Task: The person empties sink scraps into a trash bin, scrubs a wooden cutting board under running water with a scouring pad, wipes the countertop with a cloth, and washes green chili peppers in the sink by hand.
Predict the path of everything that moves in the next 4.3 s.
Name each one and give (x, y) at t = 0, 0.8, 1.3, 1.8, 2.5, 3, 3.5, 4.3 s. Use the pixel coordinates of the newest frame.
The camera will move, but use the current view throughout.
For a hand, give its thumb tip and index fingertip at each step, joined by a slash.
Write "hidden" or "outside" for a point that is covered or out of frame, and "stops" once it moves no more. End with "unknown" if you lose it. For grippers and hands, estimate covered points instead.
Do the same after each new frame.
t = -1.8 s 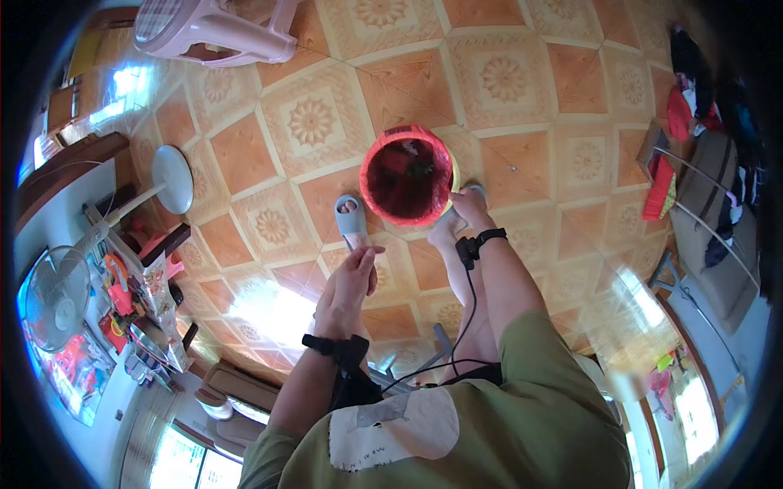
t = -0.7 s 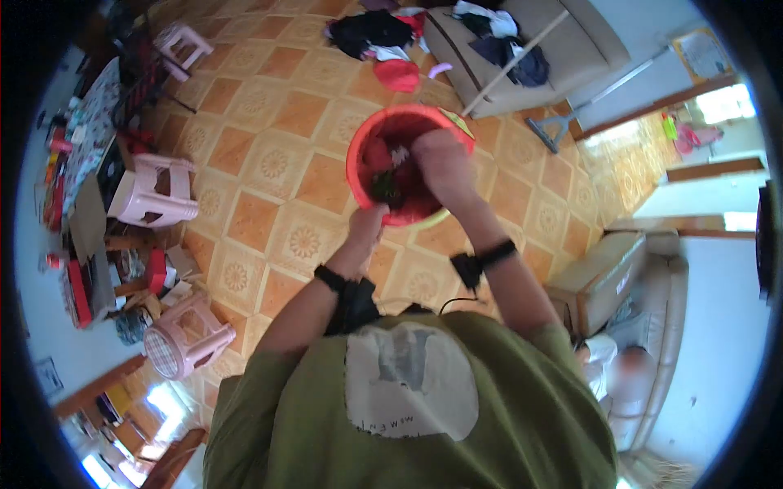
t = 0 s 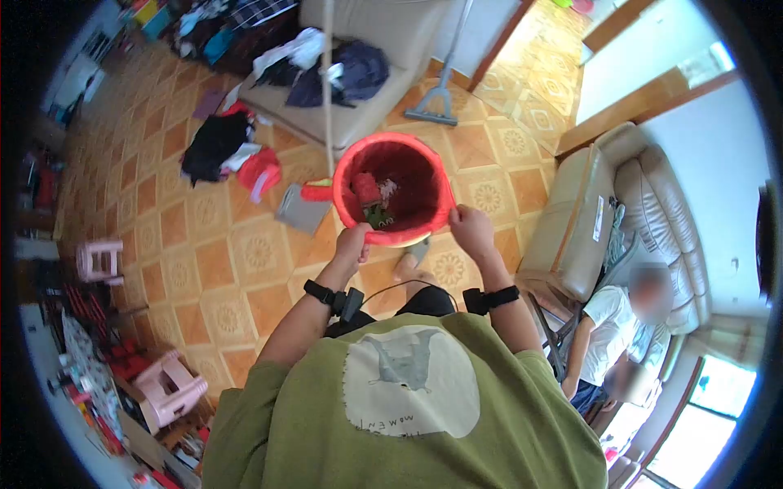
red-lined trash bin: (391, 189) (544, 59) (575, 42) (563, 11) outside outside (601, 8) (639, 49)
left hand: (365, 219)/(362, 231) (545, 59)/(543, 60) (583, 39)/(581, 36) (572, 6)/(570, 4) outside outside outside (639, 34)/(638, 33)
right hand: (450, 208)/(457, 218) (583, 71)/(581, 69) (606, 53)/(605, 56) (586, 16)/(584, 19) outside outside (610, 7)/(609, 8) (640, 43)/(639, 42)

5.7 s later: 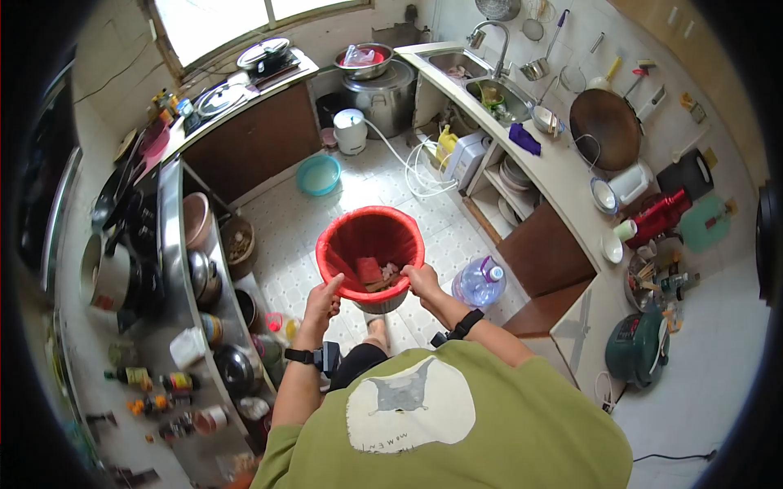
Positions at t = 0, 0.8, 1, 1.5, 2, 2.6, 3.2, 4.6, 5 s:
red-lined trash bin: (371, 254) (401, 97) (406, 79) (407, 67) (408, 69) stops
red plastic bag: hidden (441, 76) (441, 76) (441, 76) (436, 77) (440, 54) (412, 68) stops
left hand: (338, 272)/(337, 288) (383, 97)/(381, 99) (389, 80)/(389, 82) (392, 68)/(392, 68) (395, 68)/(396, 68) (398, 66)/(399, 66) stops
right hand: (405, 270)/(404, 277) (454, 92)/(447, 99) (466, 64)/(460, 69) (446, 61)/(447, 65) (431, 73)/(438, 74) (437, 49)/(437, 50) (447, 82)/(446, 85) (454, 82)/(453, 83) (442, 83)/(440, 85)

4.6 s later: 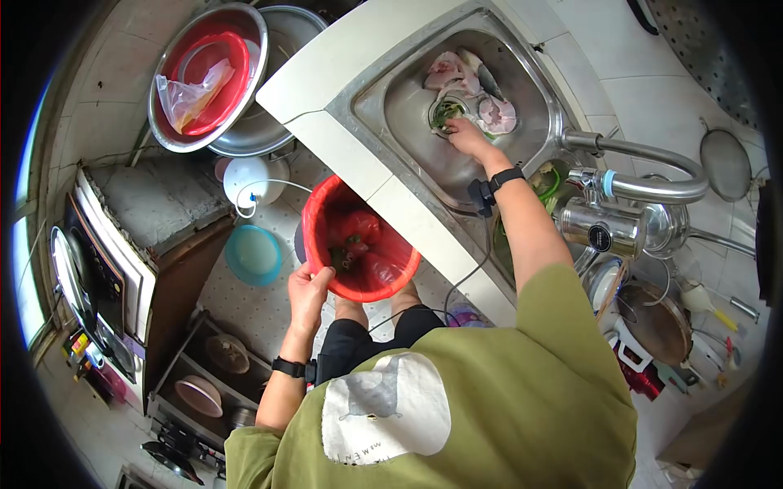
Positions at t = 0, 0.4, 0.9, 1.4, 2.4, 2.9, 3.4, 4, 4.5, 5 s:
red-lined trash bin: (358, 242) (356, 240) (354, 240) (356, 243) (353, 241) (350, 242) (338, 243) (285, 265) (271, 269) (263, 271)
red plastic bag: (360, 227) (357, 227) (354, 229) (356, 231) (352, 230) (346, 237) (335, 242) hidden hidden hidden
metal sink strainer basket: (448, 114) (448, 114) (448, 114) (448, 114) (449, 115) (476, 112) (360, 223) (298, 266) (322, 242) (321, 235)
green vegetable scraps: (445, 115) (446, 116) (446, 116) (450, 110) (450, 114) (472, 110) (373, 211) (310, 256) (276, 265) (269, 269)
left hand: (330, 268)/(333, 268) (329, 268)/(330, 268) (329, 270)/(331, 268) (330, 271)/(332, 269) (327, 271)/(329, 269) (321, 268)/(324, 269) (308, 268)/(310, 270) (259, 296)/(261, 290) (245, 296)/(247, 288) (242, 301)/(245, 294)
right hand: (456, 126)/(451, 118) (427, 147)/(419, 145) (449, 162)/(442, 160) (431, 130)/(415, 115) (452, 135)/(453, 135) (481, 133)/(480, 133) (382, 256)/(387, 253) (313, 262)/(318, 273) (325, 240)/(327, 243) (326, 243)/(326, 245)

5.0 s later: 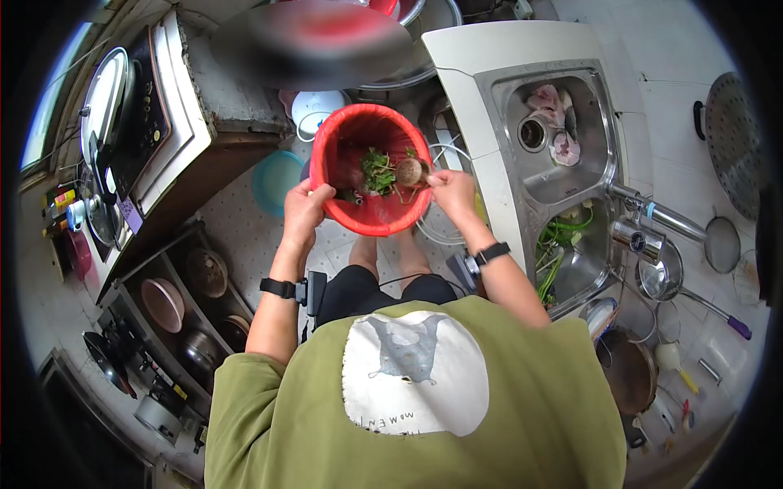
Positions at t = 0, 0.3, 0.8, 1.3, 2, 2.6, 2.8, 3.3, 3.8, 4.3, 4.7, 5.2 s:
red-lined trash bin: (372, 170) (372, 172) (377, 179) (379, 176) (389, 172) (418, 189) (423, 186) (435, 182) (439, 189) (431, 187) (408, 195) (368, 180)
metal sink strainer basket: (411, 172) (389, 159) (406, 172) (419, 184) (474, 148) (531, 133) stops
green vegetable scraps: (378, 171) (378, 185) (378, 180) (388, 174) (396, 172) (422, 188) (429, 184) (442, 180) (443, 186) (434, 180) (408, 187) (367, 182)
left hand: (333, 190)/(338, 184) (333, 192)/(336, 190) (339, 198)/(342, 194) (338, 194)/(340, 191) (349, 192)/(351, 192) (380, 204)/(382, 202) (386, 200)/(388, 199) (400, 199)/(402, 198) (406, 204)/(409, 204) (401, 204)/(402, 205) (385, 219)/(386, 220) (357, 195)/(358, 199)
right hand: (422, 178)/(418, 181) (405, 182)/(407, 178) (424, 196)/(422, 193) (437, 187)/(435, 191) (503, 166)/(497, 164) (546, 150)/(545, 147) (569, 163)/(568, 159) (556, 168)/(556, 166) (547, 168)/(551, 169) (450, 202)/(446, 190) (407, 199)/(410, 209) (397, 204)/(399, 216)

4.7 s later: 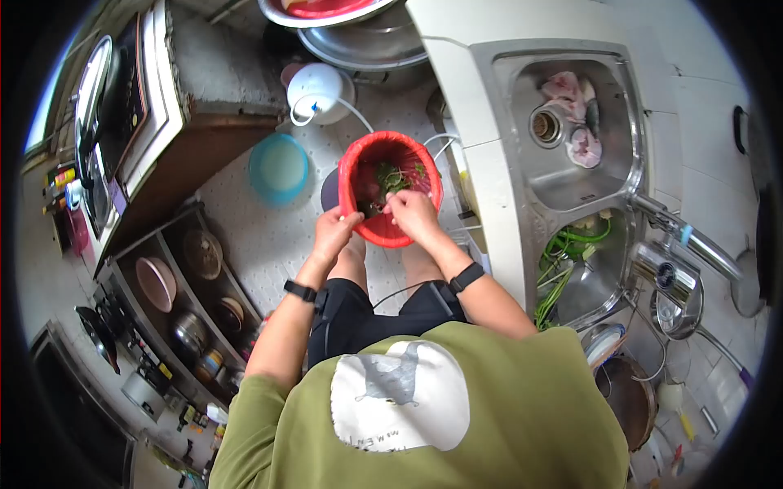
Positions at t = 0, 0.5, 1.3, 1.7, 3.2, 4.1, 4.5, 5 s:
red-lined trash bin: (390, 188) (359, 169) (348, 162) stops
green vegetable scraps: (391, 178) (360, 171) (349, 171) stops
left hand: (360, 215)/(362, 216) (345, 185)/(346, 189) (325, 195)/(333, 196) (347, 200)/(361, 205) (575, 176)/(579, 178) (550, 159)/(555, 165) stops
right hand: (387, 193)/(392, 205) (384, 198)/(385, 211) (358, 173)/(339, 177) (496, 235)/(465, 225) (673, 211)/(671, 213) (549, 155)/(546, 155) (553, 166)/(541, 165) (563, 163)/(553, 170)

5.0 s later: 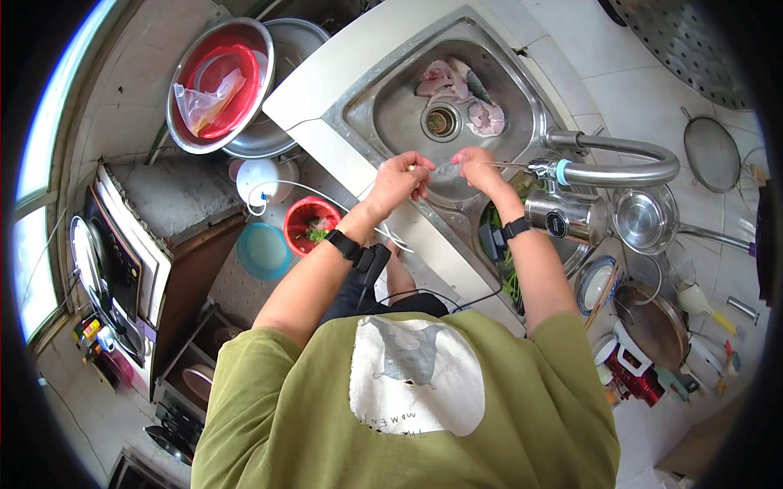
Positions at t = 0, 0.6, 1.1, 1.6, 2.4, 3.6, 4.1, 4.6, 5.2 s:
clear plastic bowl: (220, 81) (220, 81) (220, 81) (220, 81) (220, 81) (220, 81) (213, 74) (201, 69) (405, 95)
translucent plastic bag: (206, 103) (206, 103) (206, 103) (206, 103) (206, 103) (210, 92) (218, 90) stops
left hand: (426, 171)/(431, 171) (502, 160)/(497, 163) (491, 171)/(495, 154) (470, 145)/(479, 151) (469, 139)/(481, 142) (208, 78)/(204, 73) (196, 83)/(191, 73) (196, 75)/(179, 67) (342, 110)/(376, 58)
right hand: (455, 154)/(451, 164) (508, 174)/(505, 172) (494, 147)/(480, 134) (481, 147)/(471, 151) (504, 157)/(485, 139) (420, 158)/(419, 172) (420, 157)/(418, 171) (422, 158)/(420, 170) (481, 193)/(465, 199)

